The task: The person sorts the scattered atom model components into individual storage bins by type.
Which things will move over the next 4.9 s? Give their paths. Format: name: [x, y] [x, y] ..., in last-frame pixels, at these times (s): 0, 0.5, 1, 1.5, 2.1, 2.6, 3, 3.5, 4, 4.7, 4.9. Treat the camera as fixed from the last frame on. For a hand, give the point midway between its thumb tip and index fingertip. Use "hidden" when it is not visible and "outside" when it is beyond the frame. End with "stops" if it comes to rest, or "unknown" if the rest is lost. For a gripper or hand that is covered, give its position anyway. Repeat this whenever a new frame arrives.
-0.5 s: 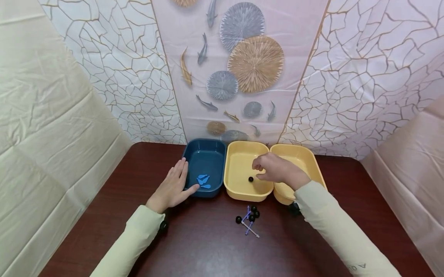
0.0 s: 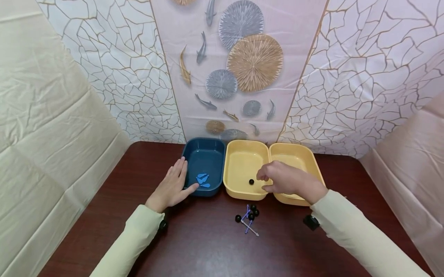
black atom ball: [256, 212] [256, 212] [256, 212] [257, 213] [262, 215] [267, 202] [267, 188] [259, 176] [255, 173] [251, 180] [251, 180]
right hand: [265, 185] [265, 206] [263, 213] [262, 216] [265, 216] [270, 203] [270, 188] [263, 177] [258, 173] stops

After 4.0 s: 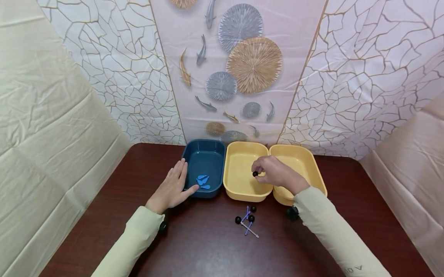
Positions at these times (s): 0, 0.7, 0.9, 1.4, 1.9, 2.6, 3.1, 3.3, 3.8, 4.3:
black atom ball: [255, 174] [251, 182] stops
black atom ball: [253, 209] [253, 209] [253, 209] [253, 209] [253, 209] [253, 209] [253, 210] [254, 212] [259, 209] [262, 190]
right hand: [258, 174] [256, 173] [258, 173] [263, 186] [265, 203] [260, 209] [258, 210] [258, 213] [262, 210] [266, 191]

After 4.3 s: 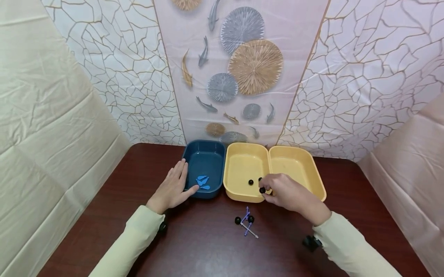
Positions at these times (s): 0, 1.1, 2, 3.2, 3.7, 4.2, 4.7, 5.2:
black atom ball: [262, 190] [245, 178] [231, 175] stops
black atom ball: [250, 219] [250, 219] [250, 219] [250, 219] [250, 219] [252, 219] [256, 206] [253, 191]
right hand: [266, 192] [248, 179] [249, 176] [262, 208] [258, 217] [256, 220] [260, 208] [257, 192]

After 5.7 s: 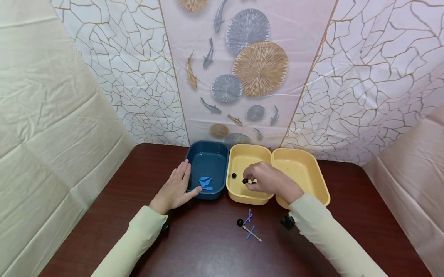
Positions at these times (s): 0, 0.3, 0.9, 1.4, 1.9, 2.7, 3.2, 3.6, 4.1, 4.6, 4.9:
black atom ball: [246, 181] [242, 181] [234, 190] stops
black atom ball: [240, 222] [240, 222] [240, 222] [240, 222] [240, 222] [240, 221] [245, 209] [250, 197] [249, 184] [245, 181] [244, 182]
right hand: [250, 182] [246, 181] [247, 182] [252, 195] [249, 213] [242, 222] [246, 210] [252, 199] [252, 185] [247, 182] [246, 183]

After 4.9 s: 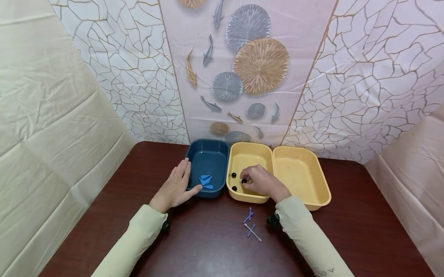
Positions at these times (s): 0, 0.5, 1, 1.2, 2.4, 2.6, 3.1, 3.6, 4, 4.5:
black atom ball: [244, 181] [241, 191] [241, 191] hidden hidden hidden hidden hidden hidden hidden
long white bond stick: [253, 232] [253, 232] [253, 232] [253, 232] [253, 232] [253, 231] [254, 229] [261, 218] [276, 203] [295, 187]
right hand: [246, 182] [253, 180] [259, 189] [262, 196] [264, 239] [264, 238] [269, 232] [275, 220] [290, 207] [307, 189]

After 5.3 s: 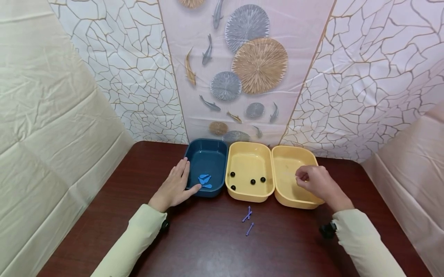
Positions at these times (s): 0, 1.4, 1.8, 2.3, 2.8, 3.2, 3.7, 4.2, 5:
short purple bond stick: [250, 229] [250, 229] [250, 229] [250, 229] [250, 229] [250, 229] [248, 230] [256, 224] [290, 197]
right hand: [301, 178] [291, 183] [279, 192] [266, 207] [258, 221] [259, 225] [260, 226] [268, 219] [299, 196]

